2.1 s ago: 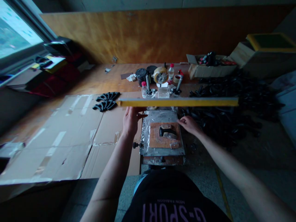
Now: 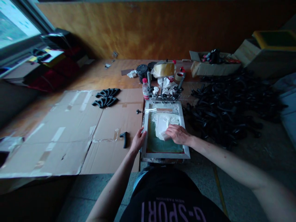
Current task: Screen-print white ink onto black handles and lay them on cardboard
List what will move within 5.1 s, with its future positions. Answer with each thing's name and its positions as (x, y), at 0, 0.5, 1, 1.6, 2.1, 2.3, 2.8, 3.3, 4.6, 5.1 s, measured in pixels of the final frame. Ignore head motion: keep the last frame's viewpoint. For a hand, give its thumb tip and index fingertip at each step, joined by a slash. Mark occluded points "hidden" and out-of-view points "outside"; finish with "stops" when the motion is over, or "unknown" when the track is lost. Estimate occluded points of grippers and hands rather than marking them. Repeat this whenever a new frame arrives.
hinged screen-printing frame: (165, 130) (166, 130) (177, 95) (171, 94) (171, 94) (174, 92) (165, 130) (165, 130) (174, 93) (174, 93)
clear block squeegee: (166, 134) (166, 123) (166, 86) (166, 86) (166, 86) (166, 86) (166, 86) (166, 128) hidden hidden
black curved handle: hidden hidden (167, 130) (125, 132) (118, 142) stops
black curved handle: hidden hidden hidden hidden (174, 126) (168, 131) hidden hidden (122, 137) (111, 145)
left hand: (147, 132)/(145, 129) (146, 131)/(144, 128) (131, 97)/(140, 97) (131, 134)/(130, 139) (126, 116)/(129, 120) (127, 94)/(141, 97) (146, 132)/(144, 128) (146, 132)/(145, 130) (126, 138)/(128, 143) unknown
right hand: (171, 132)/(168, 135) (166, 127)/(162, 124) (177, 121)/(180, 123) (185, 124)/(184, 126) (177, 128)/(172, 125) (167, 132)/(162, 130) (173, 112)/(173, 104) (170, 131)/(168, 133) (182, 134)/(180, 130) (177, 127)/(173, 125)

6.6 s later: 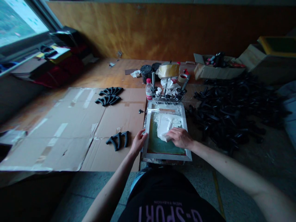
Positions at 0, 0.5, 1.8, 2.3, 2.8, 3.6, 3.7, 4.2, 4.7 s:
hinged screen-printing frame: (166, 130) (178, 108) (181, 93) (167, 130) (167, 130) (182, 96) (180, 98) stops
clear block squeegee: (168, 136) (170, 96) (170, 96) (170, 96) (170, 134) hidden hidden hidden hidden
black curved handle: hidden hidden (168, 131) hidden hidden (169, 131) (169, 130) (107, 147) (105, 150)
black curved handle: hidden hidden hidden hidden hidden hidden hidden (187, 114) (191, 122)
left hand: (148, 133)/(146, 130) (134, 102)/(143, 101) (125, 101)/(135, 101) (146, 133)/(145, 128) (147, 134)/(146, 131) (131, 97)/(144, 98) (135, 100)/(145, 100) (121, 141)/(128, 144) (111, 147)/(106, 150)

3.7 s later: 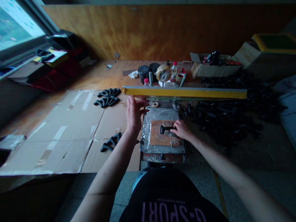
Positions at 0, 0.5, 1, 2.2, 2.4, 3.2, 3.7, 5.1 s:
hinged screen-printing frame: (179, 94) (179, 94) (179, 94) (179, 94) (179, 94) (179, 94) (179, 94) (167, 131)
black curved handle: (126, 139) (126, 139) (126, 138) (113, 112) (113, 112) (109, 110) (109, 109) (114, 111)
black curved handle: (118, 137) (118, 137) (118, 139) (100, 107) (100, 107) (96, 105) (97, 106) (110, 111)
black curved handle: (112, 142) (112, 142) (114, 142) (98, 108) (97, 108) (93, 107) (94, 107) (106, 110)
black curved handle: (107, 147) (107, 147) (109, 145) (91, 108) (91, 108) (88, 107) (89, 106) (102, 111)
black curved handle: (168, 129) (107, 147) (105, 151) (91, 113) (90, 113) (88, 111) (87, 109) (97, 112)
black curved handle: hidden (186, 113) (190, 120) (163, 129) hidden hidden hidden hidden
left hand: (133, 100)/(143, 100) (121, 141)/(128, 144) (111, 147)/(106, 151) (111, 117)/(108, 113) (111, 117)/(107, 112) (102, 116)/(98, 115) (101, 116)/(97, 114) (146, 128)/(144, 124)
right hand: (173, 127)/(176, 126) (187, 122)/(185, 121) (188, 121)/(188, 119) (167, 132)/(164, 129) (151, 128)/(148, 127) (109, 120)/(111, 114) (111, 121)/(110, 114) (183, 114)/(184, 107)

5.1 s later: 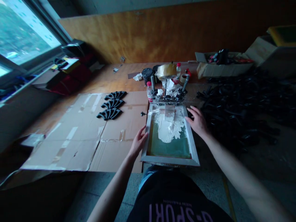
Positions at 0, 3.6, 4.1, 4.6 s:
hinged screen-printing frame: (170, 134) (178, 98) (178, 98) (170, 130)
black curved handle: hidden (186, 131) (167, 133) hidden
left hand: (147, 132)/(146, 127) (133, 142)/(128, 148) unknown
right hand: (186, 117)/(186, 110) (186, 133)/(184, 126) (167, 132)/(166, 131) (189, 121)/(187, 122)

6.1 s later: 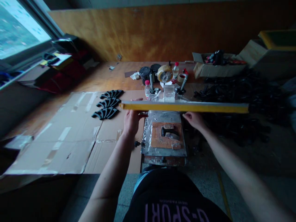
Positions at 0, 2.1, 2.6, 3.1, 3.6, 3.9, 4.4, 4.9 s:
hinged screen-printing frame: (178, 106) (170, 131) (167, 131) (167, 132) (177, 109) (176, 95) stops
clear block squeegee: (169, 93) (169, 93) (166, 128) (168, 137) (171, 92) stops
left hand: (133, 101)/(142, 104) (140, 123)/(145, 124) (149, 134)/(146, 129) (149, 133)/(147, 129) (132, 102)/(142, 103) (159, 126)/(164, 130) unknown

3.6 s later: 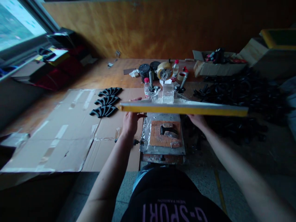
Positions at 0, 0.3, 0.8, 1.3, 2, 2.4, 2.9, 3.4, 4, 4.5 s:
hinged screen-printing frame: (177, 108) (176, 93) (176, 93) (176, 93) (166, 130) (165, 130) (166, 131) (180, 91) (177, 92) (177, 92)
clear block squeegee: (168, 94) (168, 94) (168, 94) (168, 94) (168, 94) (169, 137) (167, 119) hidden hidden hidden
black curved handle: (168, 130) (167, 127) hidden hidden (117, 148) stops
black curved handle: hidden hidden hidden (171, 129) hidden hidden hidden (168, 130) (112, 148) (117, 152)
left hand: (131, 100)/(141, 101) (158, 124)/(163, 128) unknown
right hand: (185, 111)/(184, 113) (168, 131)/(170, 131) (192, 129)/(195, 124) (175, 130)/(169, 128) (178, 112)/(178, 103) (172, 135)/(169, 136) (166, 123)/(163, 116) (175, 125)/(178, 125) (190, 127)/(186, 129) (173, 131)/(169, 128)

